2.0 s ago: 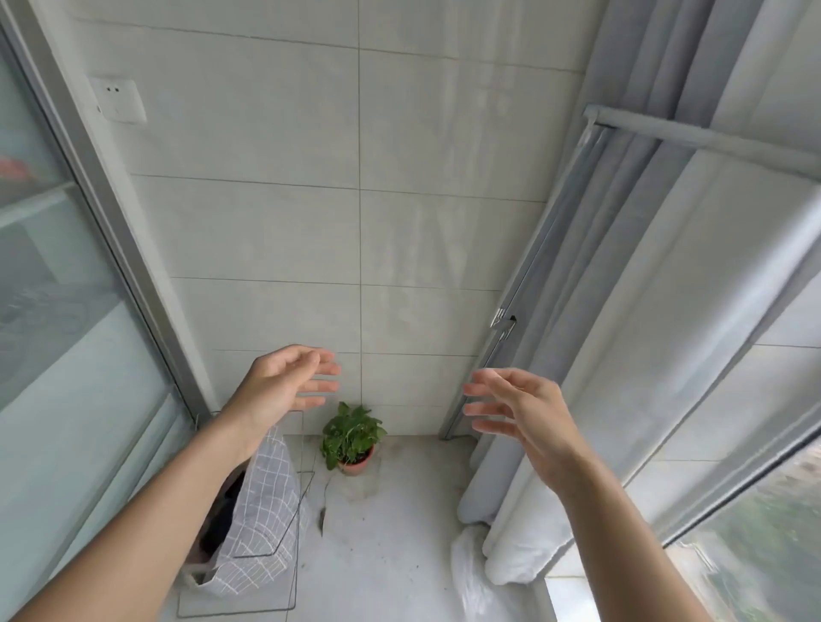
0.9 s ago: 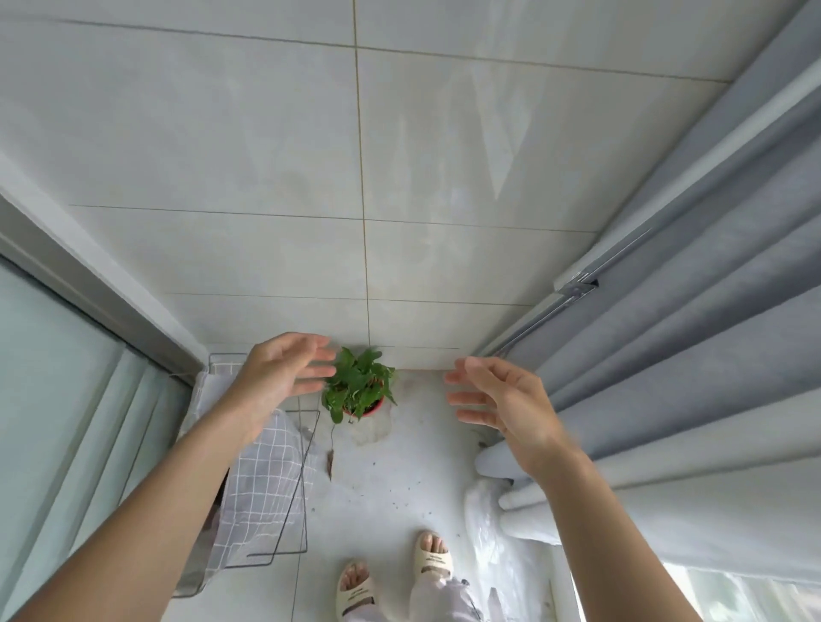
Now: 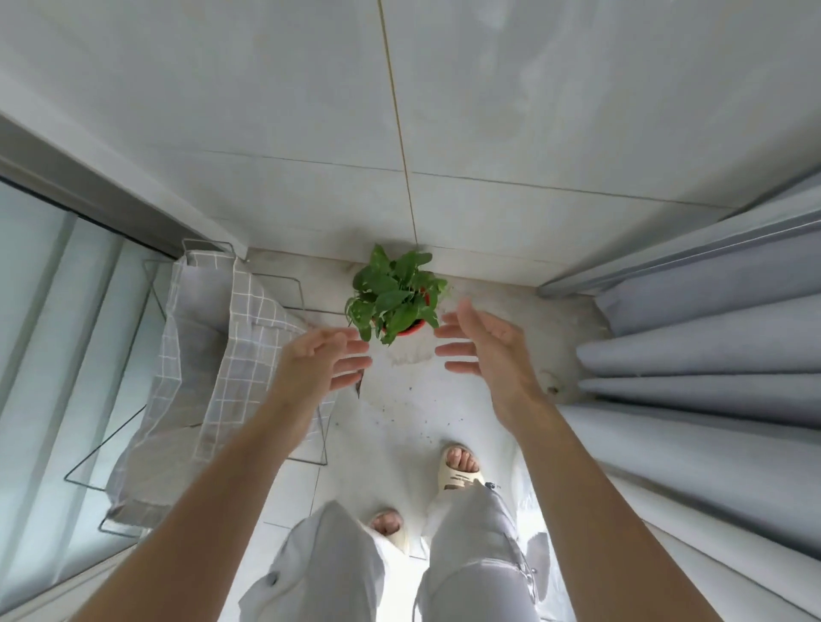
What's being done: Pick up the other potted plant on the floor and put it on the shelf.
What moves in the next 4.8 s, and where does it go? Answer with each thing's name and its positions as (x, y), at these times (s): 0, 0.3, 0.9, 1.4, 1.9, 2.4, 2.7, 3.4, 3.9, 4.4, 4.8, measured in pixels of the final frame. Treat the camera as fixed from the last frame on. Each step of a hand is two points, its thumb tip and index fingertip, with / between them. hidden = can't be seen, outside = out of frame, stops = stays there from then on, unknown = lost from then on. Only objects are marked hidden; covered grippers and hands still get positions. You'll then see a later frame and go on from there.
leafy green plant in red pot: (398, 300) (398, 300) (398, 300) (398, 300) (397, 301) (397, 301) (394, 303) (373, 296) (399, 290) (420, 288) (418, 286)
left hand: (340, 343)/(358, 339) (382, 369)/(394, 365) (405, 350)/(408, 349) (394, 351)/(390, 335) (396, 349)/(387, 325) (392, 347)/(387, 326) (385, 337)/(386, 323) (355, 340)/(355, 326) (366, 350)/(360, 319) (379, 344)/(372, 326) (373, 355)/(385, 314)
right hand: (460, 299)/(441, 320) (423, 324)/(415, 344) (433, 349)/(428, 345) (420, 332)/(423, 330) (435, 322)/(438, 314) (425, 321)/(419, 314) (420, 319)/(414, 316) (400, 306)/(391, 312) (434, 313)/(418, 308) (461, 311)/(446, 296) (458, 312)/(431, 311)

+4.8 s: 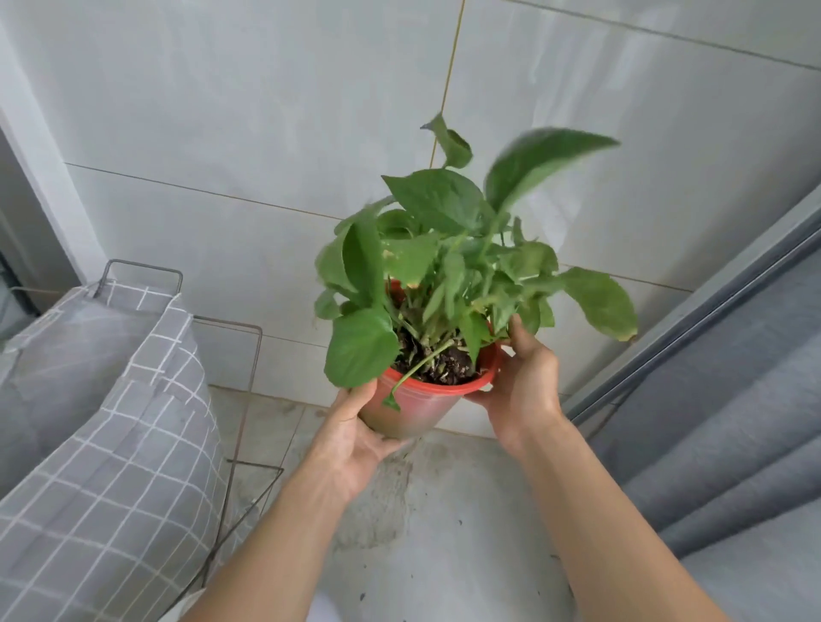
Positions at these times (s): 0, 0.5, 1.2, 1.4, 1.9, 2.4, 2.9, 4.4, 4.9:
leafy green plant in red pot: (439, 321) (402, 296) (400, 271) (410, 272) (447, 297) outside hidden hidden hidden
left hand: (391, 375)/(388, 365) (348, 359)/(373, 362) (347, 359)/(375, 353) (349, 355)/(380, 354) (381, 365)/(411, 354) (419, 31)/(453, 63) unknown
right hand: (509, 321)/(473, 321) (461, 344)/(436, 336) (437, 355)/(390, 354) (431, 349)/(389, 352) (454, 359)/(419, 355) (543, 83)/(479, 89) unknown

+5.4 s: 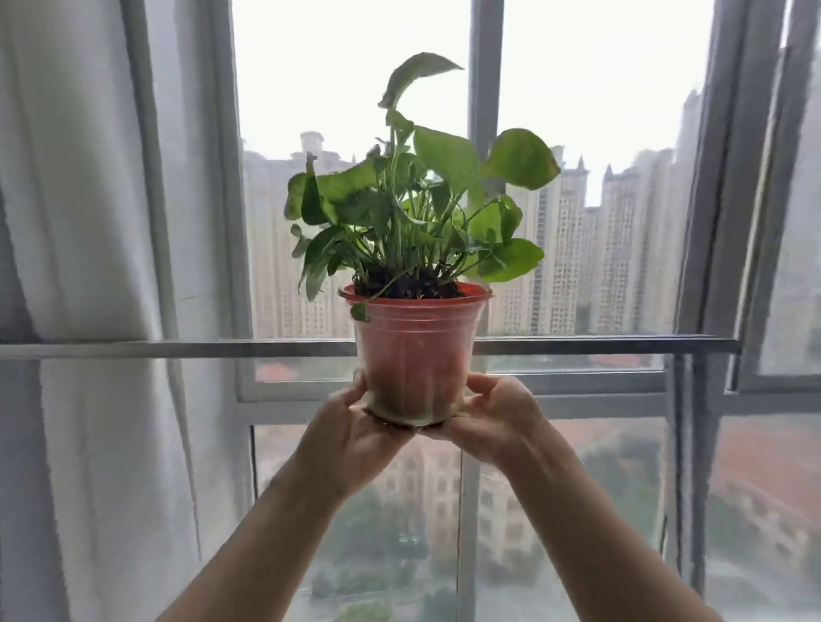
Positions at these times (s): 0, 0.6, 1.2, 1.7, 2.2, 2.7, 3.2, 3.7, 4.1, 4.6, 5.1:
leafy green plant in red pot: (414, 276) outside outside outside hidden hidden hidden hidden hidden hidden hidden
left hand: (378, 368)/(420, 382) outside outside outside unknown
right hand: (454, 381)/(406, 383) outside unknown

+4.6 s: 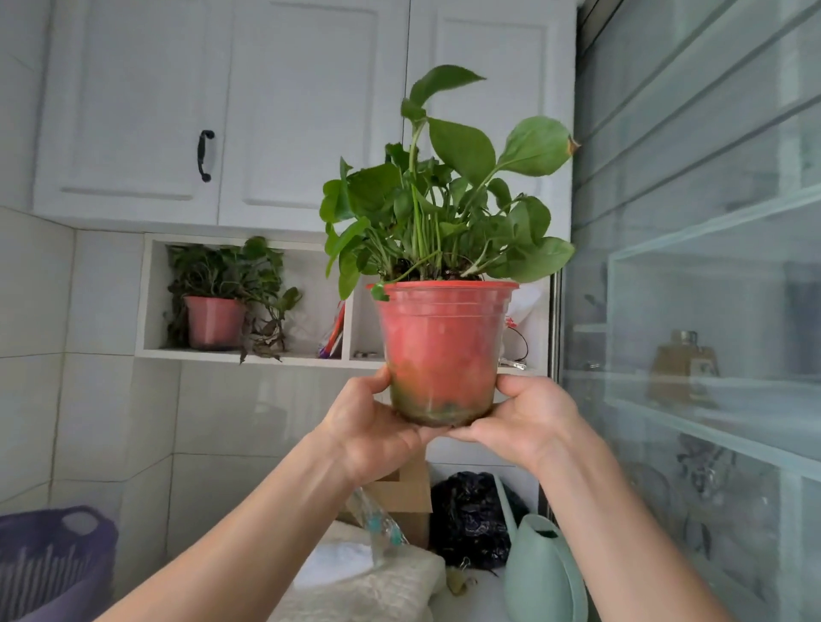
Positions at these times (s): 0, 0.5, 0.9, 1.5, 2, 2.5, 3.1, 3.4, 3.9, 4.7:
leafy green plant in red pot: (443, 267) (420, 272) (400, 292) (405, 282) (411, 283) (408, 290) (408, 296) stops
left hand: (402, 362)/(449, 395) (387, 345)/(424, 369) (377, 353)/(408, 375) (382, 338)/(407, 359) (384, 332)/(406, 347) (381, 333)/(401, 340) (379, 338)/(397, 347) (375, 336)/(385, 354) (413, 330)/(382, 320) (409, 330)/(382, 321)
right hand: (479, 381)/(445, 380) (452, 360)/(424, 359) (429, 364)/(407, 366) (428, 347)/(407, 348) (427, 345)/(409, 341) (424, 345)/(407, 342) (422, 351)/(410, 352) (426, 347)/(415, 351) (422, 346)/(417, 354) (414, 327)/(426, 318)

